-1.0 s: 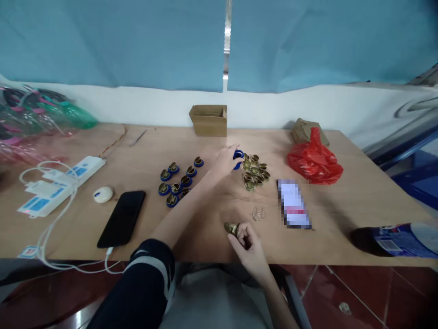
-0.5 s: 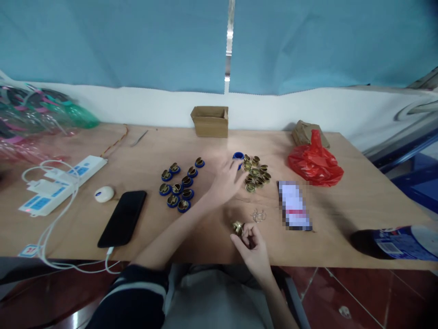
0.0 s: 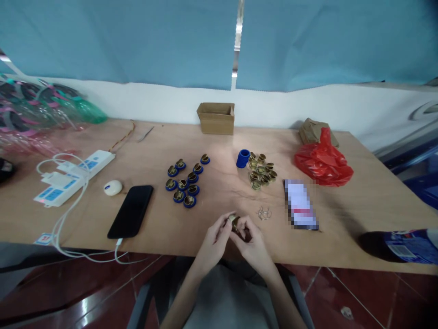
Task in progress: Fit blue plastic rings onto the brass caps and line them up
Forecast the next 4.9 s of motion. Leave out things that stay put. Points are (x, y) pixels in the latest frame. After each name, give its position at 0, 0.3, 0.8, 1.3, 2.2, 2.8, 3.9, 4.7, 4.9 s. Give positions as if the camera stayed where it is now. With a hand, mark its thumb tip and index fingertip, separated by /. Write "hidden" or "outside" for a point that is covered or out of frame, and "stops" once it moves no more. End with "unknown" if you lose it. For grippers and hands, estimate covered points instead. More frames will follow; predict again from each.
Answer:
left hand: (230, 219)/(237, 214) (232, 218)/(235, 213) (223, 213)/(231, 211) (231, 215)/(233, 211) (233, 232)/(238, 218) stops
right hand: (230, 231)/(239, 234) (237, 224)/(235, 228) (242, 222)/(244, 235) (262, 212)/(263, 214) (237, 227)/(237, 223) (236, 228)/(235, 221) stops

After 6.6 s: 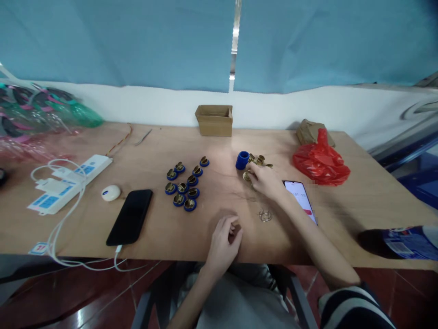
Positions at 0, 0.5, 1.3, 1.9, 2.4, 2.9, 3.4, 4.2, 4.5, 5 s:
brass cap: (194, 192) (194, 192) (193, 191) (202, 191) (232, 211) (236, 219) (238, 218) (237, 220) (235, 217) (234, 218)
blue plastic ring: (194, 194) (194, 194) (195, 193) (205, 192) (231, 207) (235, 214) (237, 216) (238, 219) (235, 220) (233, 224)
left hand: (237, 230)/(240, 220) (237, 230)/(241, 222) (195, 191)/(193, 184) (205, 192)/(204, 183) (227, 206)/(230, 204) (228, 214)/(231, 226) (230, 218)/(238, 209) (229, 225)/(236, 216) (226, 222)/(229, 217) (226, 226)/(228, 221)
right hand: (252, 173)/(249, 172) (250, 170)/(248, 172) (250, 170)/(248, 169) (245, 164)/(246, 167) (239, 218)/(235, 207) (241, 224)/(241, 212) (243, 221)/(244, 214) (243, 223)/(241, 219) (238, 224)/(240, 217) (238, 225)/(240, 221)

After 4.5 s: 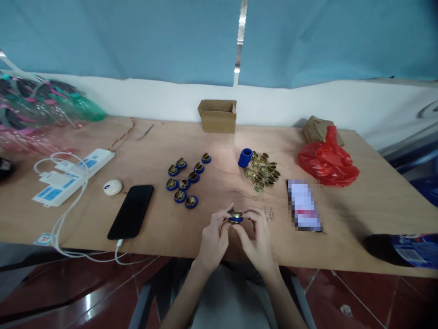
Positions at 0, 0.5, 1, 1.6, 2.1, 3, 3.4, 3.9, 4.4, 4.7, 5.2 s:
brass cap: (236, 216) (235, 217) (240, 210) (239, 209) (231, 220) (235, 225) (234, 223) (236, 227) (237, 222) (229, 216) (234, 217)
blue plastic ring: (235, 219) (234, 223) (235, 221) (222, 219) (225, 217) (230, 212) (228, 210) (230, 209) (231, 209) (224, 205) (225, 206)
left hand: (227, 221)/(230, 216) (227, 224)/(228, 220) (231, 220)/(230, 217) (227, 215)/(216, 212) (229, 211)/(233, 223) (239, 232)/(239, 220) (238, 231)/(237, 219) (238, 236)/(240, 222) (239, 230)/(240, 217) (228, 219)/(228, 209) (237, 226)/(231, 209)
right hand: (239, 223)/(241, 216) (239, 224)/(241, 220) (255, 219)/(247, 211) (246, 227)/(242, 215) (236, 235)/(226, 230) (242, 224)/(244, 225) (243, 225)/(241, 222) (242, 225)/(244, 239) (244, 222)/(248, 240) (263, 217)/(262, 231) (258, 216)/(256, 215)

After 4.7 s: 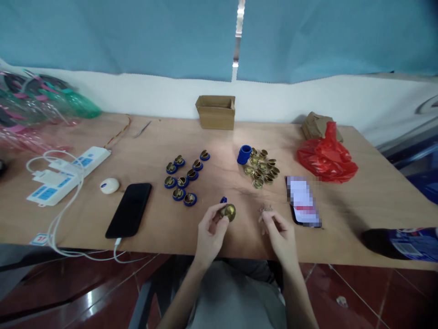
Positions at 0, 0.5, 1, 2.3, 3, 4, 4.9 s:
brass cap: (229, 213) (234, 214) (236, 217) (270, 192) (272, 186) stops
blue plastic ring: (223, 202) (225, 203) (228, 205) (221, 212) (226, 212) (248, 191) (247, 146)
left hand: (227, 216)/(227, 206) (236, 223)/(230, 206) (234, 223)/(238, 209) (219, 209)/(221, 206) (227, 211)/(227, 209) (218, 216)/(223, 215) (217, 216)/(222, 216)
right hand: (263, 214)/(262, 227) (258, 212)/(255, 211) (245, 216)/(238, 214) (278, 191)/(279, 193) (231, 224)/(225, 204) (248, 198)/(244, 184) (243, 151)/(246, 146)

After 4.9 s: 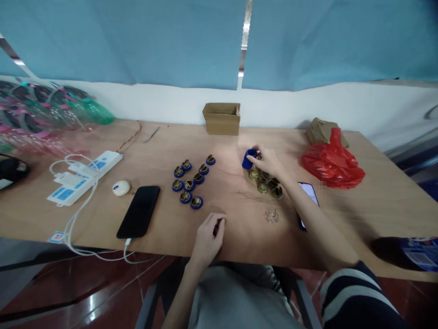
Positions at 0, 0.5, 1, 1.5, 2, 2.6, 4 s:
brass cap: (196, 201) (196, 201) (200, 202) (242, 218) (243, 223) (240, 223) (243, 217)
blue plastic ring: (196, 204) (196, 204) (203, 202) (242, 213) (242, 217) (239, 217) (238, 216)
left hand: (222, 220)/(228, 220) (202, 207)/(194, 197) (205, 206)/(202, 199) (243, 228)/(241, 206) (244, 233)/(242, 215) (242, 230)/(241, 213) (228, 211)/(234, 202)
right hand: (248, 156)/(251, 151) (259, 159)/(261, 152) (261, 204)/(257, 202) (246, 221)/(245, 210) (249, 222)/(246, 215) (248, 219)/(246, 217) (246, 219)/(244, 224)

